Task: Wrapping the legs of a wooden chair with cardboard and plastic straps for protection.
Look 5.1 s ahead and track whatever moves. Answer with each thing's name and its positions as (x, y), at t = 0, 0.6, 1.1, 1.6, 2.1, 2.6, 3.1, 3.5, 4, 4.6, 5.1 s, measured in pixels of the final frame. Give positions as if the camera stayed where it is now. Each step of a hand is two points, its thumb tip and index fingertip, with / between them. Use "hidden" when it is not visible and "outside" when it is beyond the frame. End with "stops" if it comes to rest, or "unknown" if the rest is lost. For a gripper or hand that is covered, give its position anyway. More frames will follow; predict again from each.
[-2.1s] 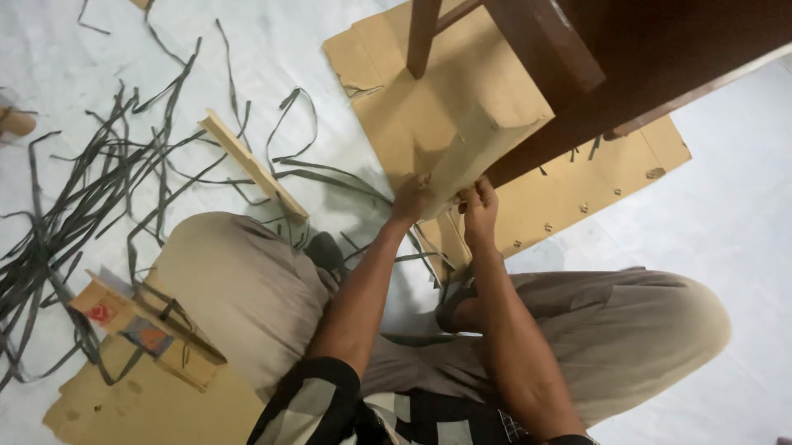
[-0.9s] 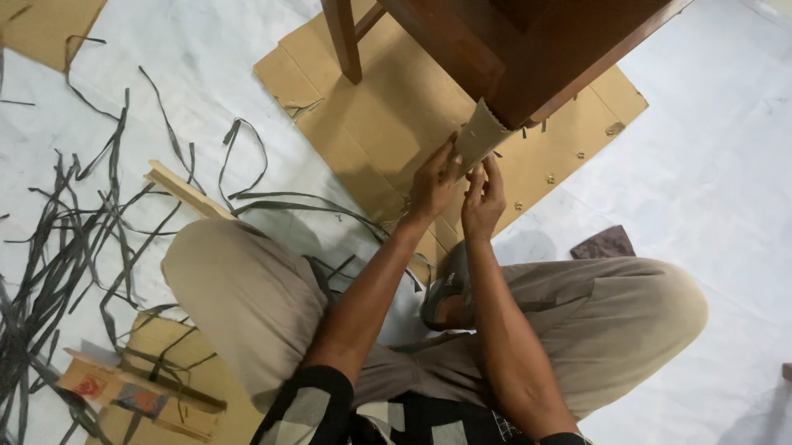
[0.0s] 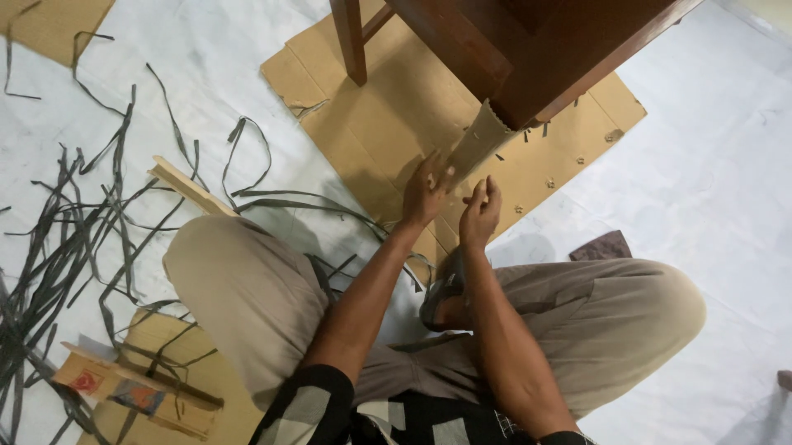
short black plastic strap: (418, 258) (418, 258) (418, 258) (330, 259) (336, 242) (359, 192) (390, 184) (467, 187) (504, 141) (496, 137) (493, 137)
left hand: (451, 171)/(438, 151) (405, 207)/(403, 210) (351, 217)/(355, 215) (302, 228)/(306, 223) (304, 213)/(308, 209) (362, 171)/(365, 171) (397, 163)/(399, 164) (434, 161)/(413, 133) (474, 144)/(454, 105) (445, 127)/(458, 103) (459, 97)/(472, 99)
right hand: (482, 182)/(489, 176) (421, 225)/(421, 226) (388, 236)/(393, 233) (355, 265)/(358, 255) (352, 221)/(352, 222) (382, 186)/(385, 192) (402, 188)/(404, 200) (474, 186)/(471, 191) (516, 133)/(510, 129) (458, 144)/(486, 153) (456, 146)/(486, 155)

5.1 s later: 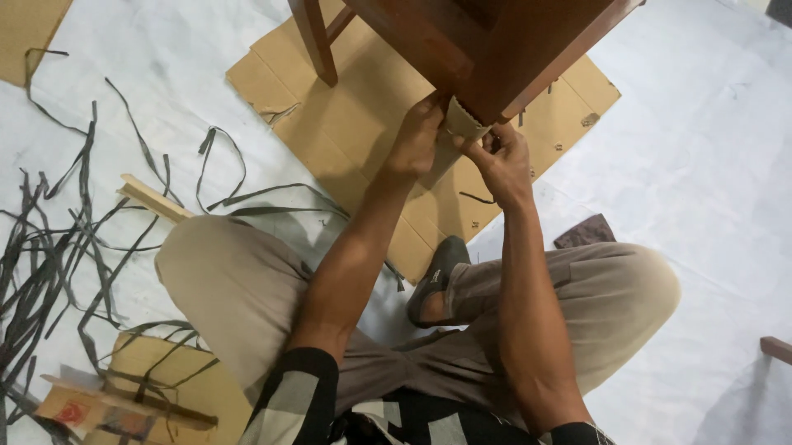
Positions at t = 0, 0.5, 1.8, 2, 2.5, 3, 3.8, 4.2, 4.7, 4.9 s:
short black plastic strap: (486, 131) (436, 113) (449, 135) (450, 137) (450, 143) (450, 132) stops
left hand: (447, 92)/(460, 93) (417, 113)/(426, 117) (460, 144)/(455, 153) (461, 150)/(456, 148) (452, 160)/(453, 157) (443, 157)/(446, 153) (444, 129)/(454, 132) (447, 136)/(456, 129) (442, 157)/(429, 167) (436, 142)/(428, 162)
right hand: (449, 142)/(479, 149) (449, 132)/(473, 129) (452, 161)/(447, 170) (473, 153)/(464, 161) (451, 139)/(452, 158) (462, 151)/(459, 148) (463, 146)/(463, 147) (460, 146)/(457, 146) (461, 149)/(461, 148) (463, 152)/(466, 145)

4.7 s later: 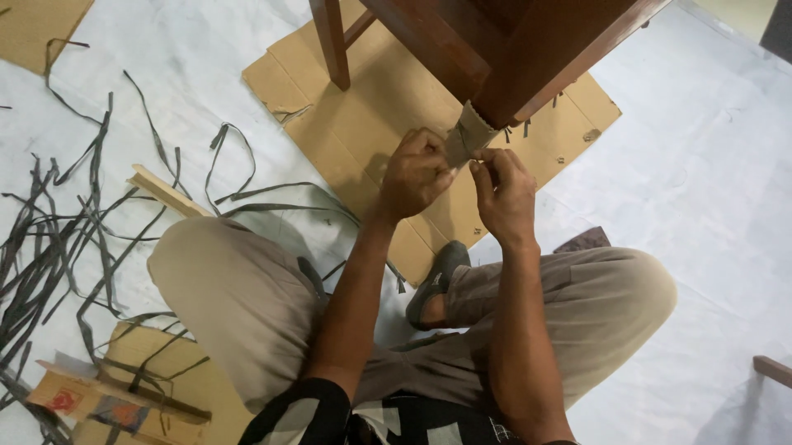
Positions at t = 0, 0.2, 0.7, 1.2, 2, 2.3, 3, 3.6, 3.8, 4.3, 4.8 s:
short black plastic strap: (464, 141) (465, 140) (468, 140) (469, 138) (476, 144) (475, 142) (477, 143) (488, 149) (489, 149) (478, 140) (477, 142)
left hand: (457, 169)/(443, 178) (453, 154)/(443, 173) (428, 122)/(439, 136) (426, 118)/(439, 130) (463, 136)/(469, 153) (451, 136)/(457, 152) (460, 139)/(469, 144) (480, 145)/(476, 152) (476, 145)/(476, 156) (477, 149)/(474, 156) (467, 150)/(466, 151)
right hand: (477, 162)/(476, 161) (478, 165)/(481, 159) (496, 156)/(494, 158) (500, 151)/(498, 155) (499, 151)/(499, 153) (485, 158)/(483, 149) (481, 156)/(478, 158) (477, 161)/(476, 166) (481, 159)/(487, 159) (483, 157)/(480, 152) (477, 162)/(472, 158)

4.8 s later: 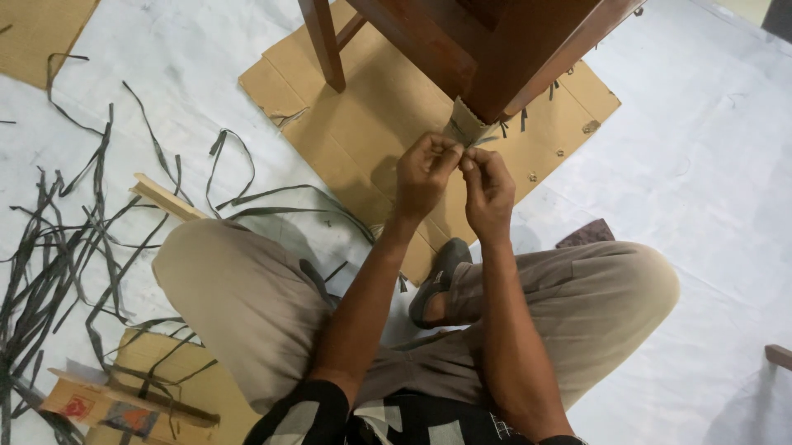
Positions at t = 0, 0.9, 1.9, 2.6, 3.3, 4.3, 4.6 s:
short black plastic strap: (467, 141) (464, 142) (467, 148) (446, 140) stops
long black plastic strap: (309, 187) (309, 187) (309, 187) (309, 187) (309, 187) (310, 290) (293, 282)
left hand: (457, 149)/(456, 150) (455, 143)/(454, 144) (465, 139)/(466, 135) (400, 187)/(404, 190) (336, 243)/(336, 239) (269, 226)/(263, 220) (245, 221)/(237, 216)
right hand: (468, 160)/(463, 157) (466, 160)/(467, 157) (463, 169)/(460, 174) (409, 221)/(412, 226) (352, 249)/(356, 238) (334, 308)/(355, 303) (331, 308)/(348, 304)

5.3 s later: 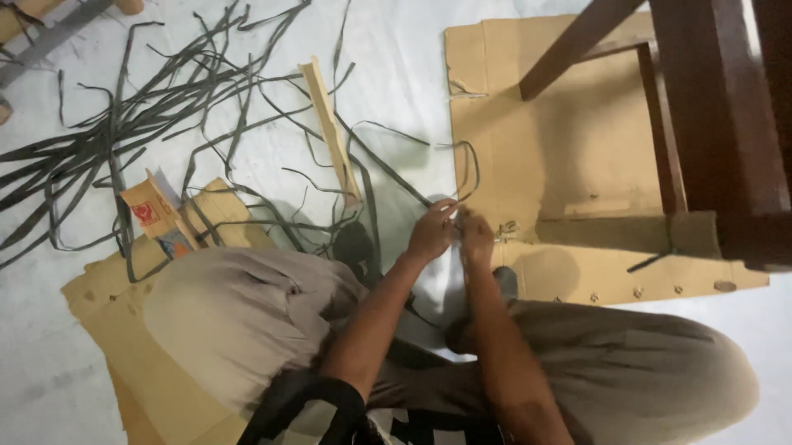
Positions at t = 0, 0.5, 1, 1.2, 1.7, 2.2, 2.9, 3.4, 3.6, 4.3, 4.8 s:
short black plastic strap: (471, 185) (486, 201) (511, 232) (526, 240) (612, 306) (619, 253) (577, 251) (579, 249) (579, 251) (589, 251) (601, 248)
left hand: (450, 222)/(457, 207) (478, 225)/(480, 221) (508, 209)/(511, 211) (537, 222)/(536, 224) (593, 216)/(596, 208) (645, 216)/(654, 215) (598, 236)/(597, 238) (619, 260)/(614, 258) (609, 265)/(608, 261) (615, 271)/(611, 266) (640, 268)/(643, 271)
right hand: (464, 217)/(465, 223) (499, 212)/(492, 217) (530, 248)/(531, 265) (550, 252)/(545, 261) (650, 300)/(638, 311) (678, 231)/(665, 244) (631, 266)/(630, 265) (630, 259)/(623, 262) (631, 258)/(624, 260) (629, 257)/(626, 261) (644, 253)/(638, 260)

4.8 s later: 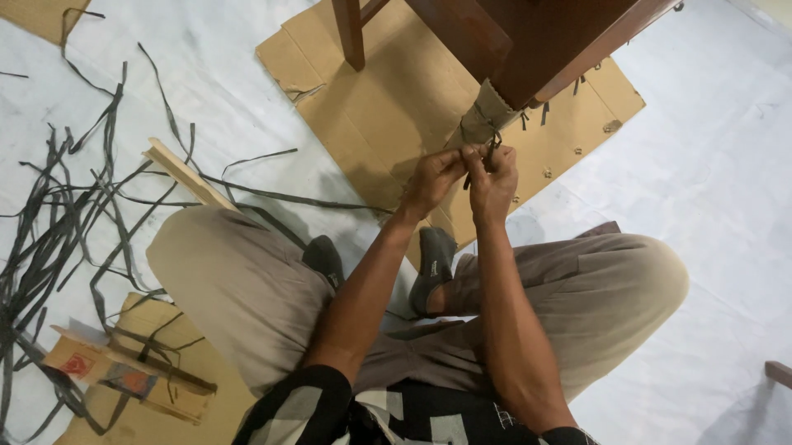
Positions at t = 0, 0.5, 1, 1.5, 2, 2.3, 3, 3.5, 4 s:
short black plastic strap: (467, 158) (469, 158) (467, 150) (466, 150) (469, 144) (469, 144) (475, 138) (476, 138) (468, 147)
left hand: (471, 163)/(478, 163) (463, 171)/(465, 165) (457, 159)/(456, 156) (445, 129)/(457, 138) (457, 138)/(465, 142) (462, 156)/(465, 142) (457, 137)/(455, 143) (452, 138)/(454, 140) (466, 159)/(467, 157)
right hand: (465, 149)/(468, 156) (470, 154)/(472, 162) (466, 158)/(466, 153) (470, 154)/(468, 162) (473, 152)/(474, 152) (470, 154)/(467, 158) (495, 150)/(498, 153) (497, 151)/(500, 156) (464, 168)/(464, 173)

